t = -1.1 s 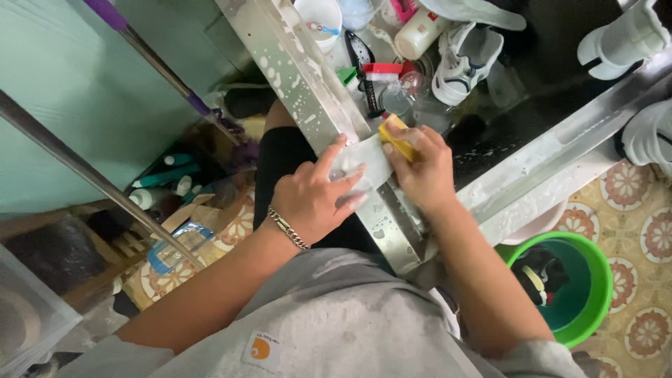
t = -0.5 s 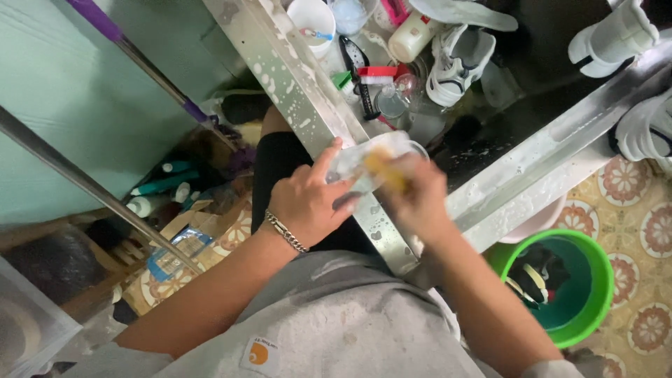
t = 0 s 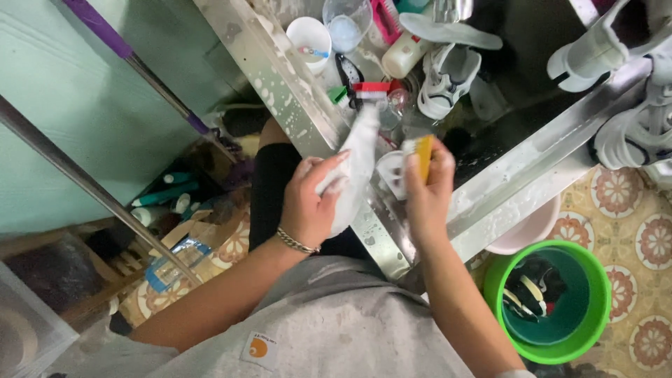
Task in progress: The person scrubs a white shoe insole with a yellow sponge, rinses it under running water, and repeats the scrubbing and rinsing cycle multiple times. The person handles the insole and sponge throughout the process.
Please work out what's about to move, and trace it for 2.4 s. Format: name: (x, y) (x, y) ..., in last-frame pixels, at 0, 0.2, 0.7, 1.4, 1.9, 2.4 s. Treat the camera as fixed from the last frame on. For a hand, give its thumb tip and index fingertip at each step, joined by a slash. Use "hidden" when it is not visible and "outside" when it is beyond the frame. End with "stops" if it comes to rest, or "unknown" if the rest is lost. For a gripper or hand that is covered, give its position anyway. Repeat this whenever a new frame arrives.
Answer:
yellow scrub brush with white bristles: (420, 158) (412, 158) (432, 155) (445, 176) (494, 186) (398, 161)
white shoe insole: (355, 170) (368, 155) (378, 184) (456, 191) (509, 197) (495, 186)
white shoe insole: (393, 173) (393, 173) (393, 173) (393, 173) (424, 166) (347, 129)
left hand: (344, 181)/(348, 157) (367, 178)/(363, 149) (334, 184)/(343, 139) (366, 148)/(375, 133) (384, 157)/(392, 143) (344, 170)/(340, 134)
right hand: (406, 163)/(427, 142) (374, 172)/(412, 139) (413, 183)/(426, 136) (418, 184)/(445, 152) (456, 193)/(524, 162) (405, 176)/(411, 163)

